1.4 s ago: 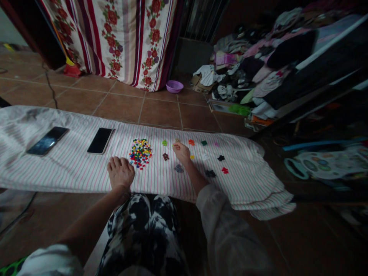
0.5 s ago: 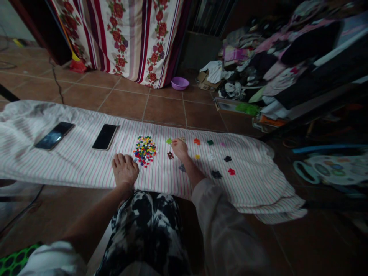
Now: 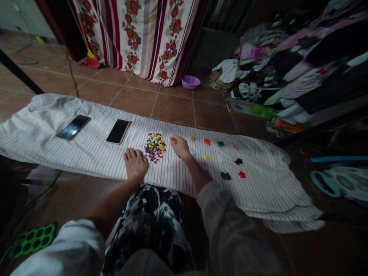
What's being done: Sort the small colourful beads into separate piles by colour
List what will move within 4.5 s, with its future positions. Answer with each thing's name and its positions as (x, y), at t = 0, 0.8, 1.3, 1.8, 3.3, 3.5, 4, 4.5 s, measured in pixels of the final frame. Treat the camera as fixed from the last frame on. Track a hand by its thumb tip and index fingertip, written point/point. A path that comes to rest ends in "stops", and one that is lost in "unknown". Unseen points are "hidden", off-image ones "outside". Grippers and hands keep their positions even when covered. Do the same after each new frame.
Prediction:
small lime green bead: hidden hidden hidden (153, 135) (159, 136) (163, 139) (184, 140) (183, 141)
right hand: (174, 141)/(170, 139) (157, 139)/(154, 138) (156, 140)/(153, 138) (156, 136)/(153, 137) (160, 137)/(158, 136) (165, 141)/(164, 139) (186, 143)/(183, 141) (186, 144)/(181, 142)

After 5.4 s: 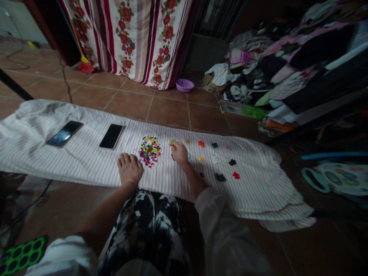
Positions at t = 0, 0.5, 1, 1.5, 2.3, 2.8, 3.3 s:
right hand: (174, 147)/(168, 145) (159, 152)/(154, 151) (153, 149)/(150, 150) (152, 151)/(151, 150) (152, 149)/(151, 150) (151, 149)/(150, 148) (155, 149)/(152, 146)

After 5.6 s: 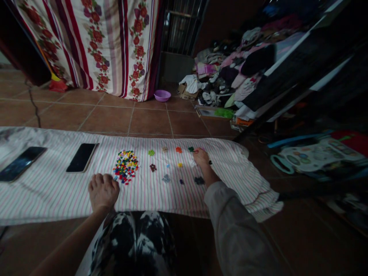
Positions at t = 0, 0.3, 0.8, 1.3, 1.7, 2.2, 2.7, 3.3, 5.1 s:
small plastic bead: hidden hidden hidden hidden hidden hidden (131, 164) (148, 161) hidden
right hand: (195, 154)/(194, 152) (196, 153)/(195, 151) (197, 155)/(193, 153) (187, 153)/(182, 151) (145, 165)/(141, 163) (134, 168)/(130, 168) (134, 168)/(130, 167) (151, 165)/(146, 163) unknown

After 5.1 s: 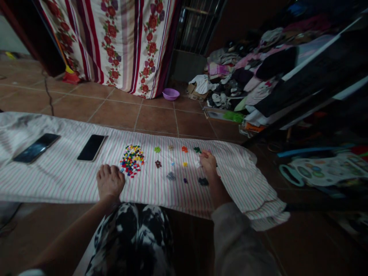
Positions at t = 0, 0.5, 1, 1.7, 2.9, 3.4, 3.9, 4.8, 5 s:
small brown bead: hidden hidden hidden hidden hidden (140, 155) (160, 158) (161, 162) (159, 161)
left hand: (119, 173)/(115, 171) (119, 183)/(112, 172) (115, 205)/(116, 194) (130, 184)/(116, 169) (128, 177)/(120, 164) stops

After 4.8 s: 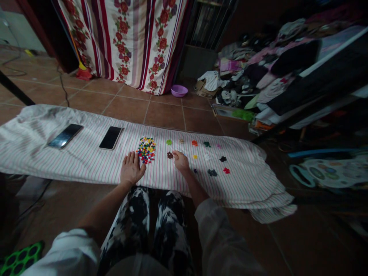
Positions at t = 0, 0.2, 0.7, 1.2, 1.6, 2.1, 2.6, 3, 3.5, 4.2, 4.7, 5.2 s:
small brown bead: hidden hidden hidden hidden hidden (153, 144) (164, 145) (171, 155) (171, 156) hidden hidden hidden
right hand: (176, 157)/(171, 152) (176, 157)/(171, 152) (173, 157)/(167, 153) (160, 147)/(155, 146) (157, 148)/(152, 146) (156, 147)/(152, 147) (166, 147)/(163, 145) (174, 158)/(170, 157) (173, 161)/(171, 157) (168, 158)/(168, 154) (166, 158)/(167, 155) (152, 156)/(149, 155)

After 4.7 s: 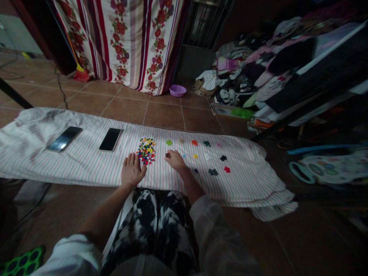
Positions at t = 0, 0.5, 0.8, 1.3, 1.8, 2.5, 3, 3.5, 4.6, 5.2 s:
small light blue bead: hidden hidden hidden hidden (150, 153) (176, 150) (183, 154) (181, 152) hidden hidden
right hand: (166, 159)/(167, 155) (152, 157)/(149, 156) (153, 156)/(149, 156) (152, 156)/(149, 157) (152, 155)/(150, 155) (180, 153)/(175, 150) (185, 157)/(182, 153) (183, 154)/(179, 152) (180, 155)/(180, 152) (166, 145)/(167, 140)

